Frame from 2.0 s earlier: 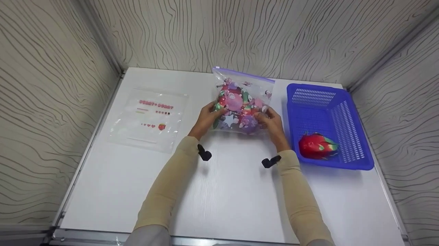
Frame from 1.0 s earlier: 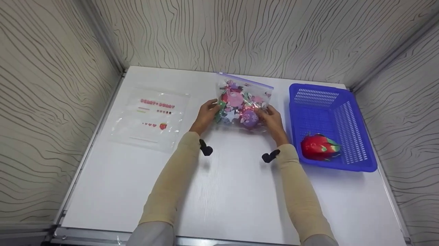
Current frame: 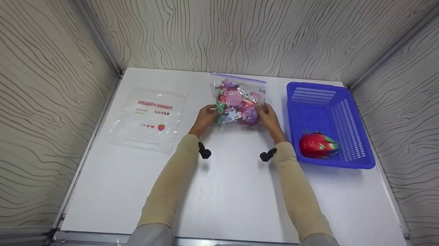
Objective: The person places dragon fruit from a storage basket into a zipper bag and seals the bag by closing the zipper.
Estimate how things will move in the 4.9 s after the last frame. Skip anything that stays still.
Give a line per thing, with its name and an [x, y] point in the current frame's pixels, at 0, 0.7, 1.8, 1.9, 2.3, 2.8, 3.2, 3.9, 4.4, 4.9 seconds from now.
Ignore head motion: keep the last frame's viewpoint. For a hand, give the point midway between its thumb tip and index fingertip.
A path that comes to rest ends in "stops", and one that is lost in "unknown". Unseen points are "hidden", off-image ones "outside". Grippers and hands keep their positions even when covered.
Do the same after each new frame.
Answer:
left hand: [224, 115] [221, 116] [194, 110] [191, 109] [181, 109] [173, 110] [163, 112] [150, 118] [144, 121] [140, 124]
right hand: [264, 109] [269, 110] [247, 109] [242, 109] [227, 114] [217, 117] [211, 120] [203, 128] [199, 131] [196, 129]

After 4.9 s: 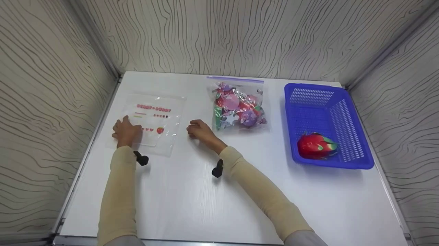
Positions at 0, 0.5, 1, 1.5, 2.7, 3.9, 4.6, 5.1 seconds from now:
clear zipper bag with strawberry print: [147, 123] [158, 124] [161, 127] [165, 131] [168, 125] [184, 118] [196, 118] [201, 116]
left hand: [138, 128] [136, 128] [136, 130] [142, 130] [146, 123] [161, 113] [171, 111] [177, 110]
right hand: [194, 132] [192, 132] [194, 132] [197, 131] [203, 126] [218, 113] [230, 110] [234, 107]

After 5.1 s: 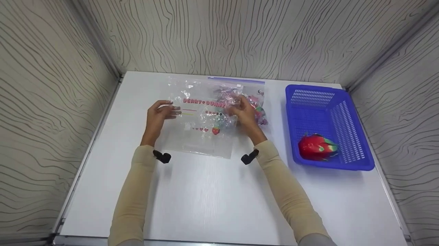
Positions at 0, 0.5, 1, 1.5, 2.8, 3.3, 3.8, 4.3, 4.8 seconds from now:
clear zipper bag with strawberry print: [202, 117] [206, 116] [209, 114] [212, 113] [213, 110] [212, 112] [213, 113] [215, 109] [217, 102]
left hand: [178, 111] [182, 106] [184, 100] [185, 96] [222, 91] [223, 91] [222, 93] [225, 92] [229, 97]
right hand: [235, 108] [237, 105] [237, 106] [237, 105] [233, 107] [229, 108] [226, 110] [234, 103] [233, 101]

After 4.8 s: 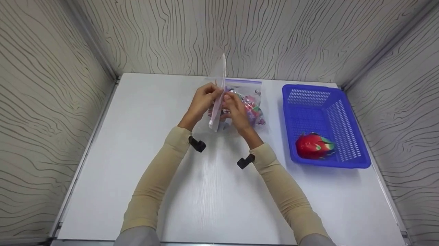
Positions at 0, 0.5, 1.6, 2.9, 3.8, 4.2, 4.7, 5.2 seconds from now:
clear zipper bag with strawberry print: [215, 103] [215, 103] [215, 112] [209, 114] [209, 115] [208, 115] [206, 116] [203, 115]
left hand: [227, 98] [228, 101] [226, 102] [202, 101] [206, 102] [209, 104] [208, 103] [204, 101]
right hand: [230, 101] [229, 104] [228, 107] [237, 112] [235, 116] [235, 113] [243, 111] [255, 109]

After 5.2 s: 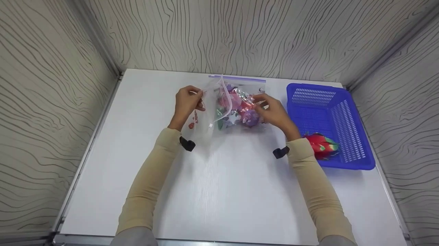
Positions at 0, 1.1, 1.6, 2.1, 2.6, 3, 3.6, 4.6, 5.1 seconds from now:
right hand: [259, 108] [293, 115] [303, 119] [312, 124] [315, 131] [314, 142] [318, 149] stops

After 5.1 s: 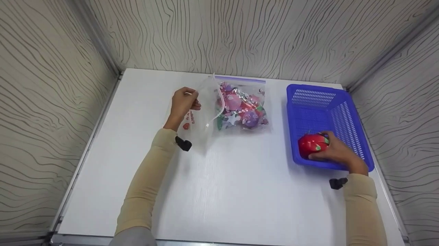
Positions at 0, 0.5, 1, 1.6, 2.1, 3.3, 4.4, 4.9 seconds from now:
red dragon fruit: [316, 146] [315, 143] [315, 136] [315, 133] [315, 129] [319, 120] [311, 113] [303, 110]
right hand: [319, 150] [319, 147] [319, 141] [320, 136] [322, 134] [326, 124] [318, 116] [311, 113]

